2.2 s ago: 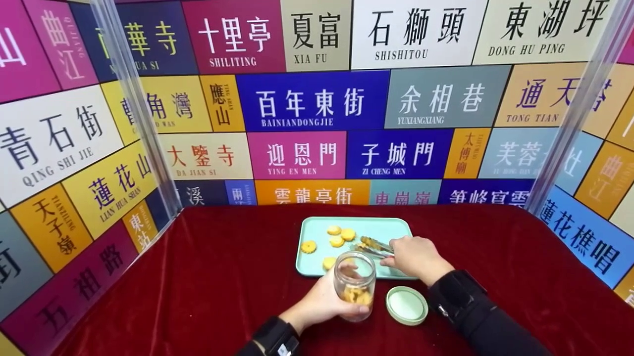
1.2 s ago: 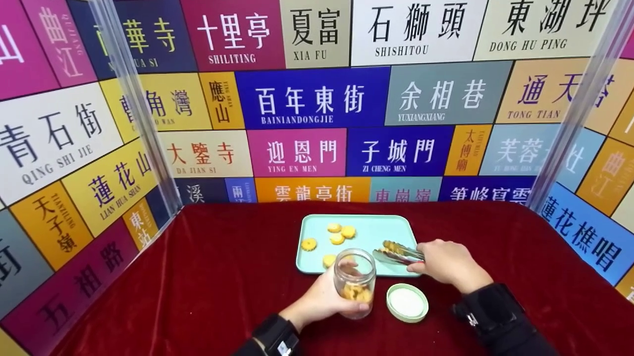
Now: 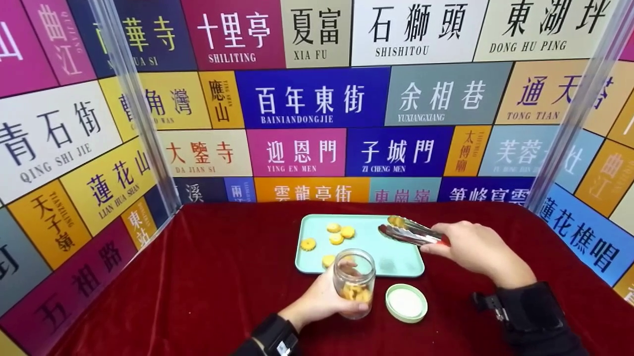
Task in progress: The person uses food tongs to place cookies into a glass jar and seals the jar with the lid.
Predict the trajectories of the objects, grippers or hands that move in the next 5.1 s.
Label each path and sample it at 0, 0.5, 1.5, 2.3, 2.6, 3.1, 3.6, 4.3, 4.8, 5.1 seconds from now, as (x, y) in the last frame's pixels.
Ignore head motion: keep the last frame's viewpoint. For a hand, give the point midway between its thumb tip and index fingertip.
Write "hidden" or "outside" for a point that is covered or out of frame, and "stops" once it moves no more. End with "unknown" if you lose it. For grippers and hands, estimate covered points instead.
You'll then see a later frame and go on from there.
metal food tongs with red handle: (417, 233) (407, 233) (392, 252) (391, 251) (391, 248) (392, 238) (361, 247) (349, 255) (365, 249) (382, 244)
round yellow cookie: (394, 223) (377, 221) (356, 243) (359, 241) (356, 289) (356, 289) hidden hidden hidden hidden
round yellow cookie: (328, 261) (328, 261) (328, 261) (328, 261) (328, 261) (328, 261) (328, 261) (326, 262) (342, 255) (357, 247)
right hand: (430, 239) (422, 239) (411, 259) (409, 257) (407, 251) (409, 244) (379, 252) (371, 257) (382, 254) (399, 250)

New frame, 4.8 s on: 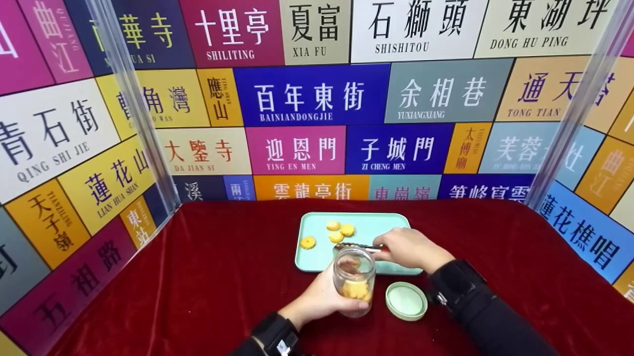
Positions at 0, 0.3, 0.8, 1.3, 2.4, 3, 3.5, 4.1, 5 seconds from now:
metal food tongs with red handle: (365, 247) (382, 242) (405, 248) (401, 250) (396, 231) (389, 246) (389, 246) (387, 244) (403, 229)
round yellow cookie: (342, 253) (357, 245) (379, 249) (375, 246) (362, 221) (355, 238) (354, 238) (354, 260) (357, 287)
right hand: (382, 252) (399, 248) (418, 253) (416, 254) (411, 235) (405, 251) (406, 251) (405, 252) (418, 238)

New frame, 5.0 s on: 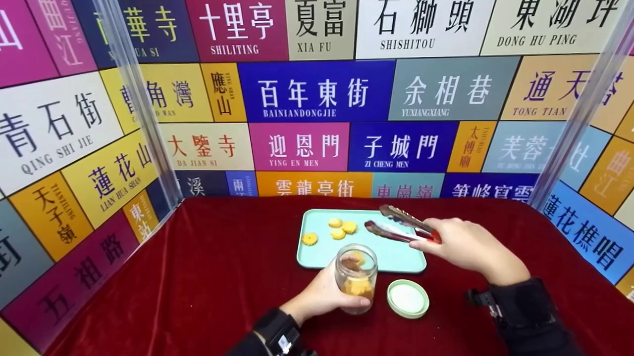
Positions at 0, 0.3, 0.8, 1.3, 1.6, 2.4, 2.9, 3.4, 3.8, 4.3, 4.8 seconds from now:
metal food tongs with red handle: (406, 226) (404, 239) (382, 229) (375, 225) (369, 227) (370, 223) (378, 207) (385, 210) (390, 229) (396, 237) (400, 235)
round yellow cookie: (350, 227) (350, 227) (350, 227) (350, 227) (348, 227) (349, 221) (353, 207) (354, 205) (357, 223) (362, 234) (364, 233)
right hand: (421, 236) (416, 243) (399, 237) (387, 229) (381, 231) (382, 226) (391, 212) (399, 215) (405, 233) (416, 244) (417, 240)

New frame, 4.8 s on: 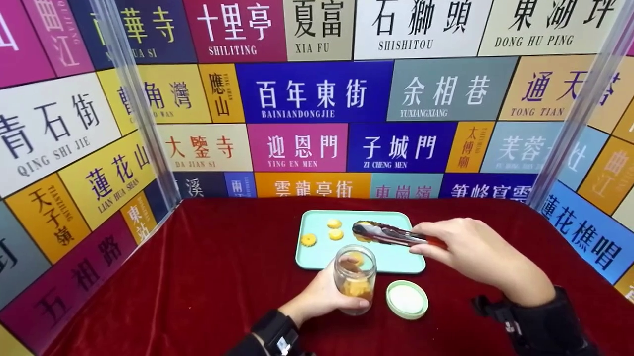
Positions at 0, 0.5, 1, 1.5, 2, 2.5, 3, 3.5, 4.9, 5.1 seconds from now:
metal food tongs with red handle: (398, 235) (392, 242) (391, 245) (392, 239) (407, 225) (394, 233) (369, 236) (355, 234) (379, 231) (380, 234)
round yellow cookie: (363, 233) (357, 239) (354, 268) stops
round yellow cookie: (336, 234) (336, 234) (336, 234) (336, 234) (336, 234) (336, 234) (336, 234) (335, 233) (358, 226) (359, 227)
right hand: (416, 241) (413, 250) (413, 254) (412, 245) (420, 234) (410, 240) (383, 243) (374, 238) (395, 237) (398, 239)

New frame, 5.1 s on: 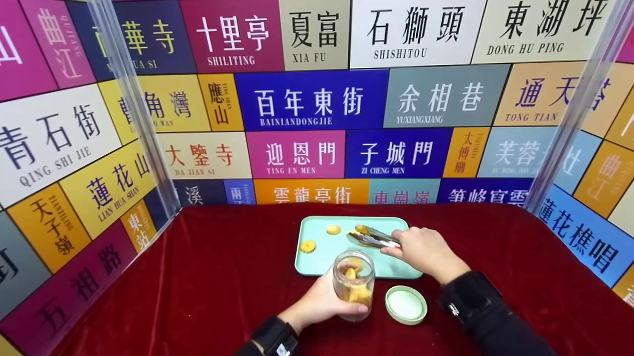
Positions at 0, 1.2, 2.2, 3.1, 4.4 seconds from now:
metal food tongs with red handle: (378, 239) (413, 232) (398, 243) (393, 255) (395, 245)
round yellow cookie: (357, 233) (389, 221) (358, 238) (355, 249) hidden
right hand: (396, 245) (427, 236) (414, 248) (409, 260) (411, 249)

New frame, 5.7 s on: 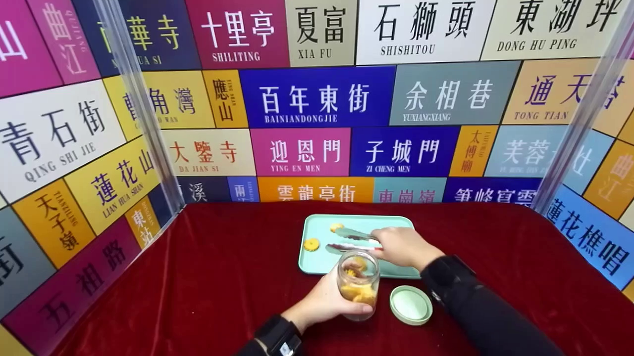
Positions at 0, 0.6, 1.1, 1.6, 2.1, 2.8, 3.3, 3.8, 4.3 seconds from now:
metal food tongs with red handle: (360, 243) (340, 243) (336, 243) (350, 240) (375, 243) (400, 245) (416, 231) (419, 225) (408, 244)
yellow ring-shaped cookie: (312, 244) (312, 244) (312, 243) (323, 240) (343, 241) (368, 241) (381, 226) (378, 218) (360, 242)
right hand: (379, 245) (361, 239) (355, 245) (369, 242) (390, 247) (417, 249) (432, 238) (434, 234) (422, 247)

